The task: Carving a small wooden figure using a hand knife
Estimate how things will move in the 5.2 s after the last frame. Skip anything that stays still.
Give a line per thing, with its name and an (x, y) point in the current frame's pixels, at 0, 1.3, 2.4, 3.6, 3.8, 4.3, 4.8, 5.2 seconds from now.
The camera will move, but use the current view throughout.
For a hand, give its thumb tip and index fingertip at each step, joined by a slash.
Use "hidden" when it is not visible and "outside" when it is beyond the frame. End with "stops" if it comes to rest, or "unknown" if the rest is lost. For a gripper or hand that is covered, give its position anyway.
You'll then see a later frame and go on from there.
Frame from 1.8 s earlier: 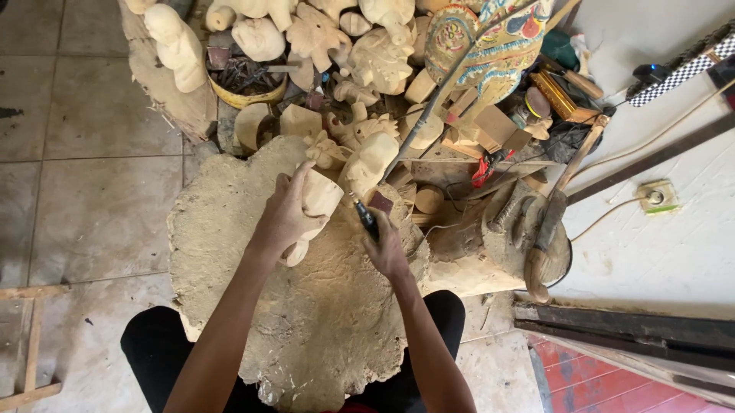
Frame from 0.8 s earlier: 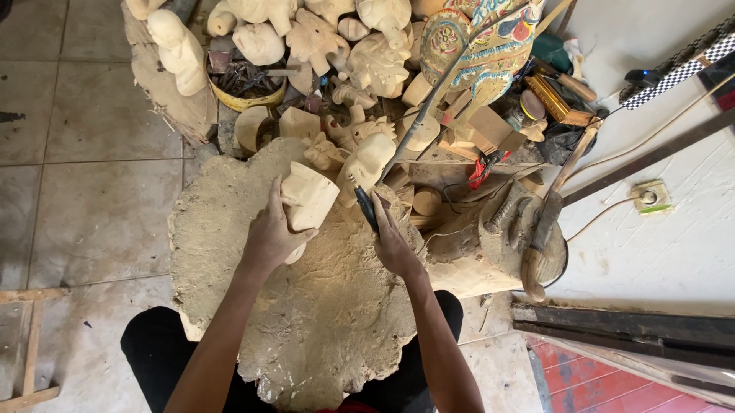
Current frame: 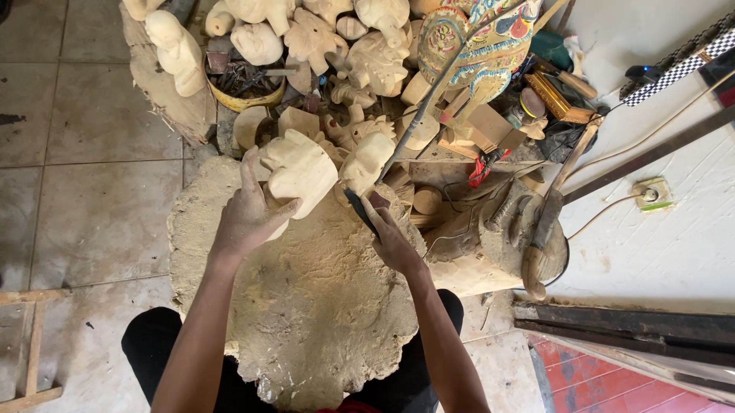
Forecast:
small pale wooden figure: (297, 178) (321, 219) (323, 220) (326, 226) (320, 229) (328, 228) (328, 227) (324, 234)
black rotary carving tool: (359, 210) (378, 215) stops
small piece of sandpaper: (378, 201) (379, 199) (389, 182) (351, 208) (335, 206) hidden hidden hidden
left hand: (300, 202)/(259, 152) (323, 212)/(315, 189) (324, 213)/(315, 197) (323, 219)/(322, 202) (323, 227)/(320, 202) (326, 226)/(325, 201) (320, 230)/(320, 207) (326, 237)/(325, 210)
right hand: (378, 238)/(362, 197) (371, 204)/(378, 191) (390, 198)/(388, 192) (355, 217)/(353, 213) (342, 225)/(329, 211) (352, 225)/(346, 208) (357, 221)/(348, 208) (344, 224)/(337, 211)

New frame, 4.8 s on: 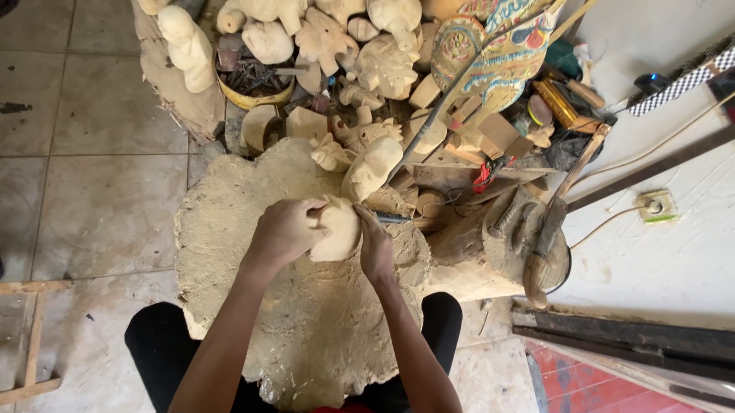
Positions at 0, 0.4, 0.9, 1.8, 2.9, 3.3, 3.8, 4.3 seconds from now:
small piece of sandpaper: hidden hidden hidden hidden hidden (361, 201) (348, 215) (332, 230)
left hand: (328, 233)/(328, 209) (334, 240)/(333, 212) (329, 236)/(325, 209) (325, 210)/(325, 198) (328, 223)/(332, 207) (318, 221)/(325, 203) (331, 255)/(321, 203) (338, 258)/(318, 204)
right hand: (363, 224)/(355, 210) (351, 226)/(344, 213) (361, 221)/(348, 212) (333, 232)/(328, 219) (367, 216)/(361, 208) (348, 221)/(344, 207) (329, 231)/(325, 217) (330, 235)/(322, 232)

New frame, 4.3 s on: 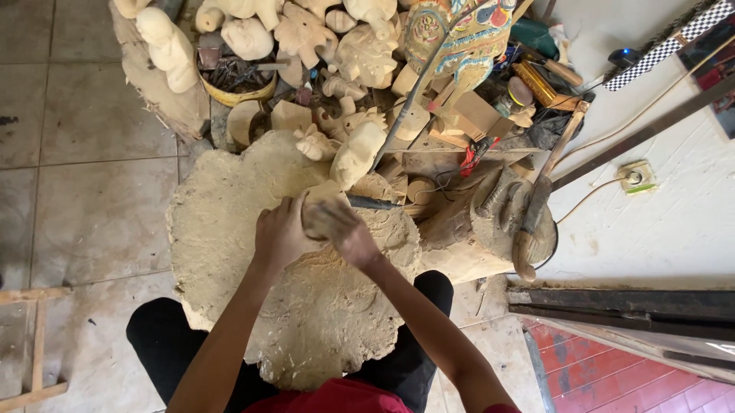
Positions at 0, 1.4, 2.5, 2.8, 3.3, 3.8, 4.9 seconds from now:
small piece of sandpaper: (320, 216) (354, 204) (339, 190) (339, 192) (342, 188) (337, 203) (348, 198)
left hand: (327, 242)/(305, 192) (323, 246)/(305, 190) (321, 244)/(308, 190) (323, 239)/(307, 182) (333, 236)/(312, 194) (326, 226)/(313, 193) (319, 222)/(310, 199)
right hand: (318, 220)/(311, 218) (340, 222)/(323, 213) (335, 200)/(327, 191) (333, 209)/(328, 199) (341, 198)/(334, 193) (342, 210)/(340, 206) (349, 202)/(341, 201)

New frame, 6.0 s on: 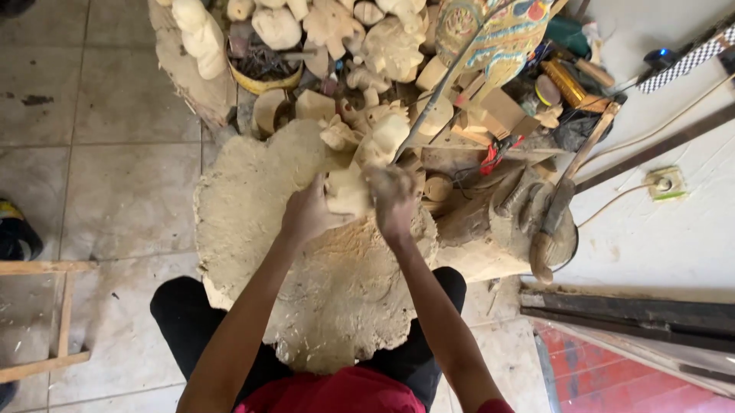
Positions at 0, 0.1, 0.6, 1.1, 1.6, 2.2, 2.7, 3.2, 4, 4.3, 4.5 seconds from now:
small piece of sandpaper: (378, 178) (380, 177) (351, 187) (342, 192) (348, 179) (367, 176) (360, 179) (380, 176) (357, 181) (356, 169) (358, 184)
left hand: (354, 221)/(331, 179) (354, 219)/(330, 176) (346, 225)/(337, 162) (344, 222)/(335, 155) (348, 221)/(337, 161) (351, 219)/(336, 163) (347, 219)/(335, 163) (347, 220)/(335, 164) (339, 222)/(329, 171) (346, 225)/(334, 169) (348, 223)/(335, 166)
right hand: (372, 177)/(367, 170) (369, 185)/(362, 175) (348, 209)/(338, 192) (337, 211)/(331, 196) (347, 188)/(341, 188) (374, 179)/(375, 168) (356, 192)/(341, 185) (375, 183)/(361, 175) (350, 191)/(341, 186) (352, 191)/(344, 181) (349, 194)/(342, 187)

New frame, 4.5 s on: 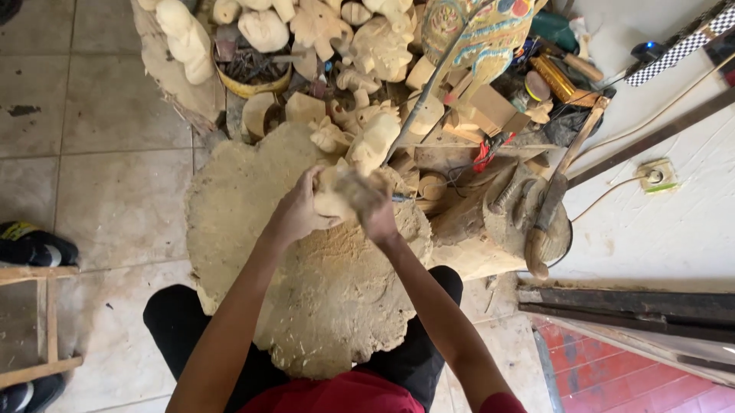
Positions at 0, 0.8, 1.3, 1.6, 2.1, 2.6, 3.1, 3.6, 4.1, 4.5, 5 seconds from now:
small piece of sandpaper: (349, 184) (352, 173) (350, 166) (342, 177) (344, 174) (341, 181) (344, 178) (377, 168) (359, 174) (345, 180) (347, 180)
right hand: (341, 194)/(333, 187) (338, 189)/(329, 184) (348, 184)/(335, 179) (348, 190)/(334, 182) (345, 187)/(334, 182) (339, 190)/(329, 184) (345, 194)/(337, 185) (377, 175)/(364, 169) (357, 180)/(346, 172) (343, 196)/(336, 180) (349, 190)/(338, 180)

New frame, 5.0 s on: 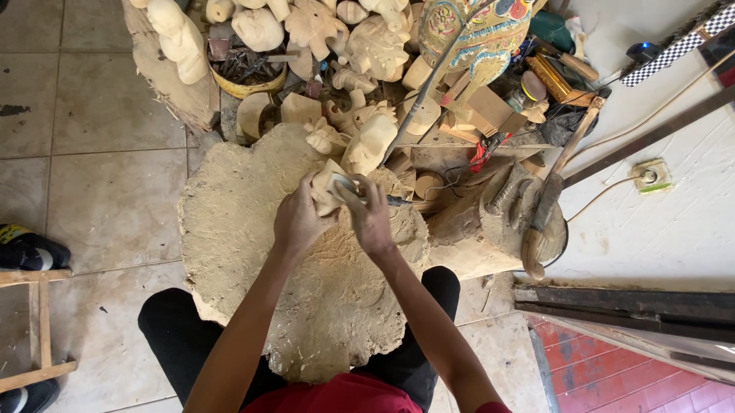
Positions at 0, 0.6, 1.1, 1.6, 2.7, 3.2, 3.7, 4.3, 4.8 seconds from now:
small piece of sandpaper: (343, 185) (342, 183) (357, 188) (341, 187) (345, 189) (376, 178) (366, 174) (353, 168) (348, 176)
left hand: (340, 214)/(317, 172) (340, 213)/(315, 173) (338, 213)/(314, 171) (337, 212)/(314, 172) (335, 214)/(314, 175) (338, 215)/(315, 174) (349, 219)/(323, 177) (314, 178)/(322, 171) (306, 174)/(315, 174)
right hand: (346, 194)/(335, 184) (346, 195)/(336, 184) (362, 193)/(352, 181) (351, 200)/(339, 188) (351, 197)/(333, 191) (369, 179)/(358, 171) (371, 178)/(360, 166) (355, 183)/(346, 171) (353, 186)/(339, 181)

